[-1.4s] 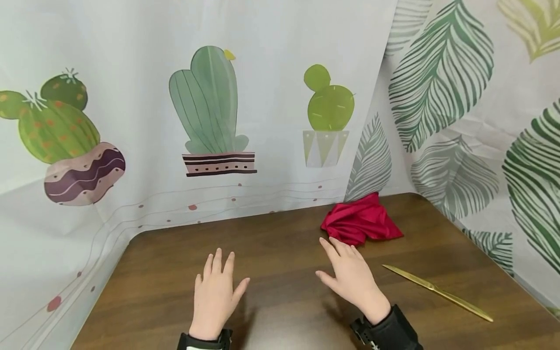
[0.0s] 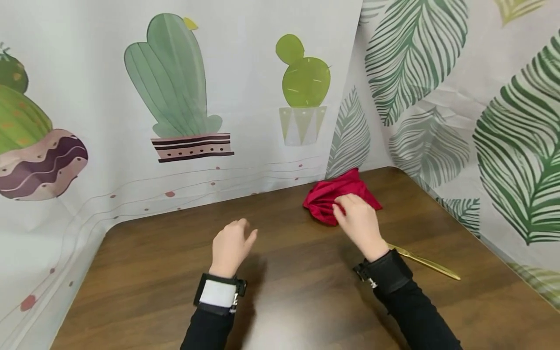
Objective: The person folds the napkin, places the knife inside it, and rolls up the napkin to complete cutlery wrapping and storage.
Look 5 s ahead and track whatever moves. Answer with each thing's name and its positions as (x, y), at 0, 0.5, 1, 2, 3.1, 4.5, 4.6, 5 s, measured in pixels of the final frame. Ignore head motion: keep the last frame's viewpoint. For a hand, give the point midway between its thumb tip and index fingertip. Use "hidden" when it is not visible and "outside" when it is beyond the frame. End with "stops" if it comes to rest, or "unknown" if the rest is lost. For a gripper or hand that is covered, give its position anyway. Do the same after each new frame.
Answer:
red cloth napkin: (336, 195) (336, 195) (341, 196) (333, 212) (283, 240) (288, 257) stops
left hand: (248, 230) (290, 217) (318, 220) (286, 220) (171, 220) (220, 221) (220, 225) (249, 244)
right hand: (331, 204) (364, 186) (358, 201) (348, 190) (335, 189) (331, 215) (331, 217) (332, 232)

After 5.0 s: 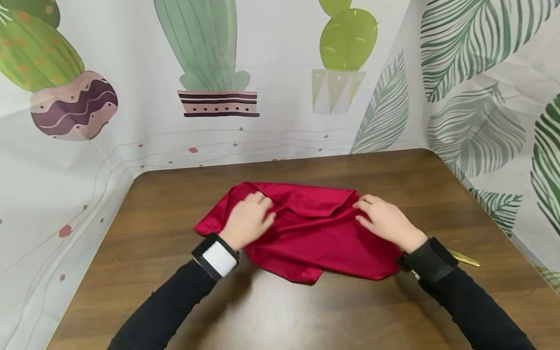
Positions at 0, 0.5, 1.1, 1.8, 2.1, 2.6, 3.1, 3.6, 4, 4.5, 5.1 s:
red cloth napkin: (300, 229) (297, 227) (296, 219) (291, 215) (289, 213) (289, 203) (289, 185) (287, 180) (284, 212) (291, 245) (292, 250)
left hand: (267, 213) (299, 280) (277, 263) (225, 263) (230, 260) (209, 231) (174, 185) (148, 167) (173, 240) (180, 312) (190, 315)
right hand: (352, 212) (366, 271) (363, 258) (362, 252) (364, 234) (365, 192) (377, 141) (393, 126) (388, 196) (397, 275) (390, 294)

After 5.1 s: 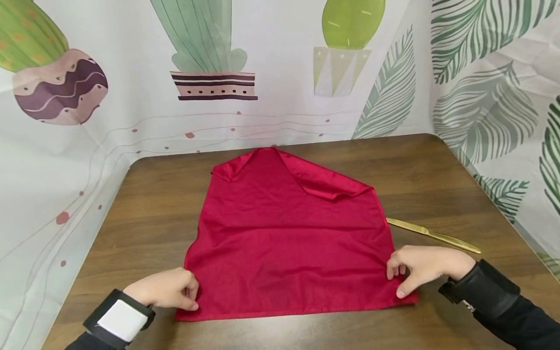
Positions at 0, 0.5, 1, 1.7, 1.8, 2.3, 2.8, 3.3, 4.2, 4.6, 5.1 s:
red cloth napkin: (291, 238) (290, 238) (294, 238) (291, 231) (291, 228) (290, 227) (285, 228) (288, 226) (291, 225) stops
left hand: (190, 303) (214, 206) (222, 189) (194, 148) (189, 145) (191, 156) (204, 172) (210, 178) (226, 252) (223, 256) (224, 257)
right hand: (390, 283) (348, 212) (335, 203) (349, 149) (359, 139) (359, 141) (349, 154) (347, 158) (354, 243) stops

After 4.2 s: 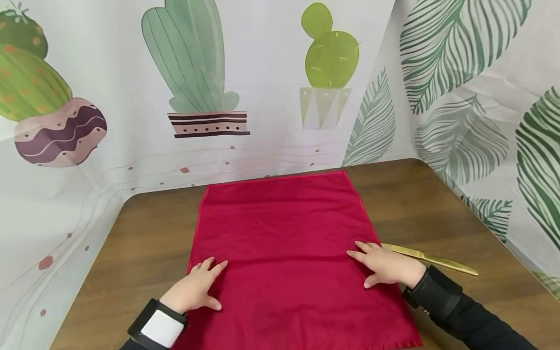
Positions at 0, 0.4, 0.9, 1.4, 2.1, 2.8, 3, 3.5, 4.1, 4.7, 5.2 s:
red cloth napkin: (287, 253) (286, 252) (286, 251) (283, 252) (283, 252) (284, 250) (285, 250) (286, 255) (298, 240) stops
left hand: (220, 285) (217, 290) (218, 291) (247, 323) (198, 341) outside outside (200, 305) (249, 261) (251, 265) (231, 255)
right hand: (351, 268) (352, 269) (352, 265) (327, 302) (371, 308) (390, 310) (383, 304) (341, 283) (273, 285) (259, 282) (274, 288)

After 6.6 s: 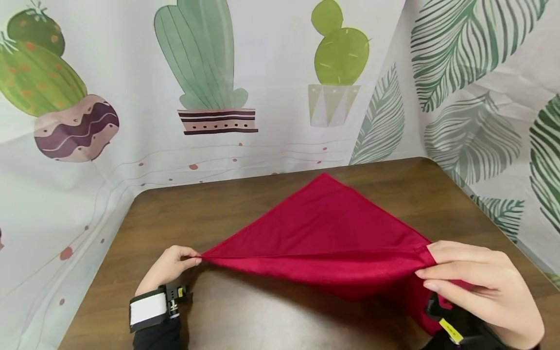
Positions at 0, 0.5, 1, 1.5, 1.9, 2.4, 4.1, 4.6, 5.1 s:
red cloth napkin: (328, 253) (325, 248) (310, 243) (305, 249) (303, 246) (302, 244) (287, 257) stops
left hand: (197, 262) (173, 279) (168, 283) stops
right hand: (424, 281) (351, 185) (317, 175) (312, 187) (310, 186) (306, 188) (281, 193) stops

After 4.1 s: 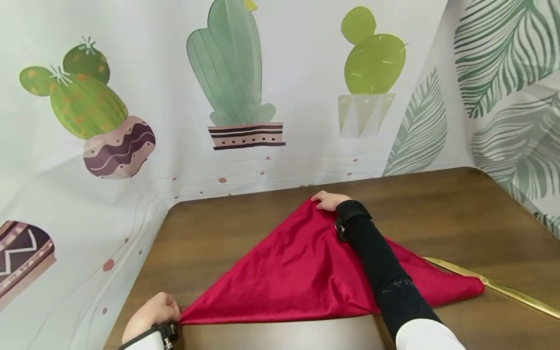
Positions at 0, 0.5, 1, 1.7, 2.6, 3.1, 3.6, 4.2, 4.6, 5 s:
red cloth napkin: (315, 270) (316, 274) (316, 275) (320, 272) (328, 269) (325, 268) stops
right hand: (308, 204) (307, 204) (309, 206) (318, 206) (395, 256) (461, 288) (489, 301) (491, 296) (491, 292) (487, 292)

